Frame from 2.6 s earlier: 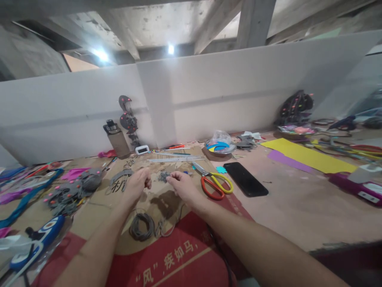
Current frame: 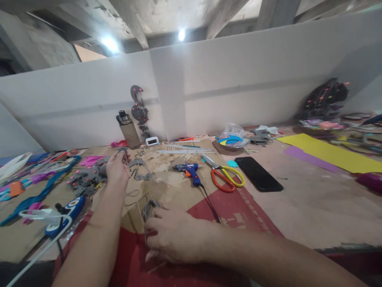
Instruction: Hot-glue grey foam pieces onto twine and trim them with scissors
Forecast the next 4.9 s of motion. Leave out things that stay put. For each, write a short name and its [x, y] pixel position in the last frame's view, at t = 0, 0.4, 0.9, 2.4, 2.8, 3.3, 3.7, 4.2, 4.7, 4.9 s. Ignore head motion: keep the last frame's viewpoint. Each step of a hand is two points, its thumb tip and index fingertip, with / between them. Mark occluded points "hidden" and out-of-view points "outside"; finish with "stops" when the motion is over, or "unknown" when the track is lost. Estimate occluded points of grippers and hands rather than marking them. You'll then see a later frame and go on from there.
scissors with red and yellow handles: [222, 173] [222, 173] [222, 173] [222, 173] [222, 173] [222, 173] [220, 170] [219, 167] [187, 175] [190, 179]
small grey foam piece: [122, 151] [126, 149] [137, 151] [151, 152] [149, 152] [145, 152] [152, 153] [154, 153] stops
loose strand of grey twine: [138, 209] [144, 201] [140, 198] [161, 179] [157, 182] [163, 189] stops
left hand: [124, 151]/[122, 152] [129, 150]/[127, 150] [141, 151]/[139, 152] [153, 155]/[151, 156] [150, 155]/[149, 158] [147, 153]/[146, 154] [153, 155]/[152, 158] stops
right hand: [146, 266]/[155, 245] [155, 216]/[151, 212] [164, 261]/[159, 256] [163, 187]/[159, 189] [169, 238]/[167, 218] [197, 209]/[185, 213] unknown

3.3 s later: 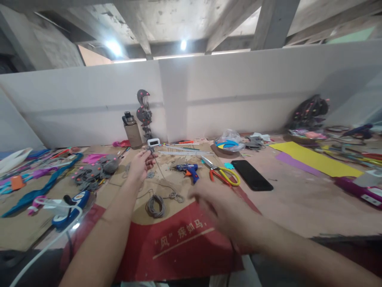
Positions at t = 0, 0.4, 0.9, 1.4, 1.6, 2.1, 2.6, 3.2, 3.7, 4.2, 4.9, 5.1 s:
scissors with red and yellow handles: [219, 171] [218, 170] [216, 168] [187, 173] [190, 177] [192, 179] [191, 179] [183, 178] [183, 180] [184, 177] [186, 176] [187, 175]
small grey foam piece: [150, 151] [157, 152] [159, 151] [159, 151] [161, 152] [162, 153] [162, 153] [160, 150] [159, 149] [162, 151] stops
left hand: [152, 151]/[151, 153] [158, 153]/[157, 156] [158, 152]/[158, 157] [158, 152]/[158, 156] [159, 151]/[159, 156] [161, 152]/[161, 158] [161, 152]/[161, 157] [160, 152]/[159, 155] [158, 151]/[158, 155] [160, 152]/[160, 156] stops

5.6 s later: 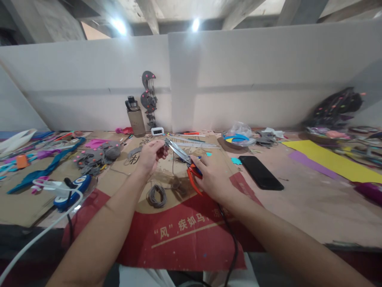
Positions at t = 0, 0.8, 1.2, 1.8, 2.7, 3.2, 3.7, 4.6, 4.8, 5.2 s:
scissors with red and yellow handles: [192, 166] [192, 167] [192, 167] [180, 198] [180, 202] stops
small grey foam piece: [167, 143] [167, 145] [167, 145] [147, 138] [160, 141] [183, 149] [182, 149] [182, 153] [184, 153] [184, 155]
loose strand of grey twine: [175, 178] [175, 179] [174, 178] [167, 167] hidden hidden hidden hidden hidden hidden
left hand: [165, 142]/[166, 146] [166, 142]/[166, 147] [166, 142]/[166, 148] [147, 135]/[147, 137] [159, 139]/[158, 144] [177, 148]/[177, 152] [179, 151]/[176, 150] [181, 156]/[180, 153] [180, 154]/[177, 155] [183, 158]/[181, 157]
right hand: [194, 172]/[190, 157] [195, 172]/[190, 158] [196, 173]/[190, 160] [186, 207]/[176, 195] unknown

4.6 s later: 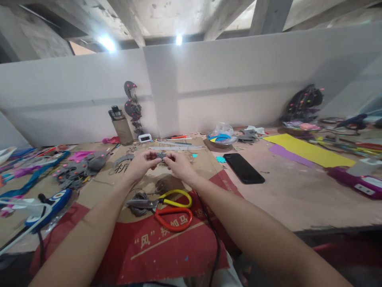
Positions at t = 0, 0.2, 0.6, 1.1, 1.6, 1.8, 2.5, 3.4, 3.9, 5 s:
small grey foam piece: [161, 156] [163, 157] [162, 159] [162, 162] [156, 181] stops
left hand: [162, 160]/[162, 157] [161, 158]/[159, 159] [164, 162]/[163, 161] [163, 163]/[163, 162] [159, 159]/[158, 163] [161, 156]/[162, 158] [166, 160]/[163, 165] [158, 150]/[158, 155] [165, 156]/[163, 161] [157, 152]/[159, 161]
right hand: [164, 158]/[165, 162] [166, 158]/[166, 156] [166, 159]/[164, 158] [168, 158]/[169, 160] [163, 156]/[167, 158] [162, 157]/[166, 157] [163, 160]/[167, 152] [161, 153]/[163, 154] [161, 155]/[164, 152] [162, 154]/[164, 161]

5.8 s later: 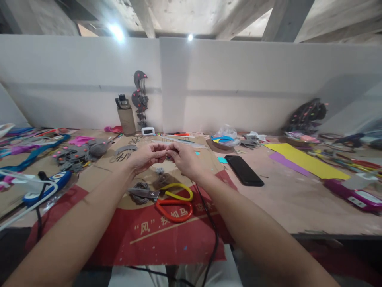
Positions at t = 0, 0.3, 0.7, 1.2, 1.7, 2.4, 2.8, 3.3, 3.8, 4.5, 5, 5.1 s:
scissors with red and yellow handles: [164, 199] [164, 199] [164, 199] [164, 199] [164, 199] [164, 199] [164, 199] [164, 199] [164, 199] [160, 200] [182, 164] [186, 156]
small grey foam piece: [160, 171] [160, 171] [160, 172] [163, 158] [166, 150] [166, 148] [162, 142] [164, 145] [160, 143] [151, 139] [145, 137] [148, 139]
left hand: [168, 153]/[171, 151] [168, 156]/[170, 153] [160, 170]/[162, 167] [164, 162]/[163, 160] [168, 153]/[166, 152] [169, 151]/[166, 151] [165, 145]/[164, 145] [167, 147]/[166, 148] [163, 146]/[161, 146] [157, 145]/[155, 136] [151, 141]/[150, 132] [155, 143]/[153, 134]
right hand: [169, 151]/[167, 156] [168, 153]/[169, 159] [169, 145]/[167, 155] [171, 153]/[169, 153] [171, 151]/[169, 152] [175, 147]/[174, 151] [177, 143]/[176, 152] [176, 142]/[174, 144] [175, 145]/[172, 144] [174, 207]/[165, 196] unknown

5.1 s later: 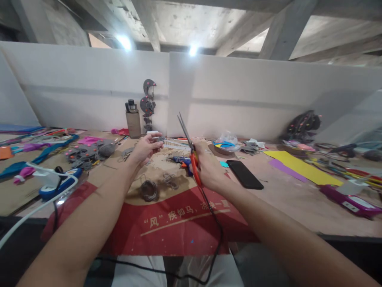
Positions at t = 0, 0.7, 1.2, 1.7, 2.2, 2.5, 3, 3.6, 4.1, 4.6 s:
scissors with red and yellow handles: [193, 156] [198, 155] [197, 157] [195, 158] [192, 160] [192, 160] [194, 158] [195, 155] [204, 150] [203, 151]
small grey foam piece: [159, 140] [180, 147] [177, 146] [174, 144] [174, 144] [174, 145] [173, 144] [177, 148] [179, 152] [179, 151]
left hand: [164, 143]/[162, 135] [183, 150]/[179, 142] [176, 142]/[180, 148] [177, 146]/[176, 146] [178, 146]/[176, 149] [179, 147]/[176, 150] [177, 146]/[175, 149] [176, 148]/[178, 145] [182, 153]/[179, 146] [181, 153]/[182, 149]
right hand: [190, 159]/[187, 144] [193, 156]/[190, 148] [191, 158]/[189, 148] [189, 161]/[186, 152] [187, 163]/[185, 163] [187, 164]/[184, 160] [187, 161]/[184, 154] [190, 156]/[188, 148] [198, 153]/[198, 143] [195, 153]/[195, 145]

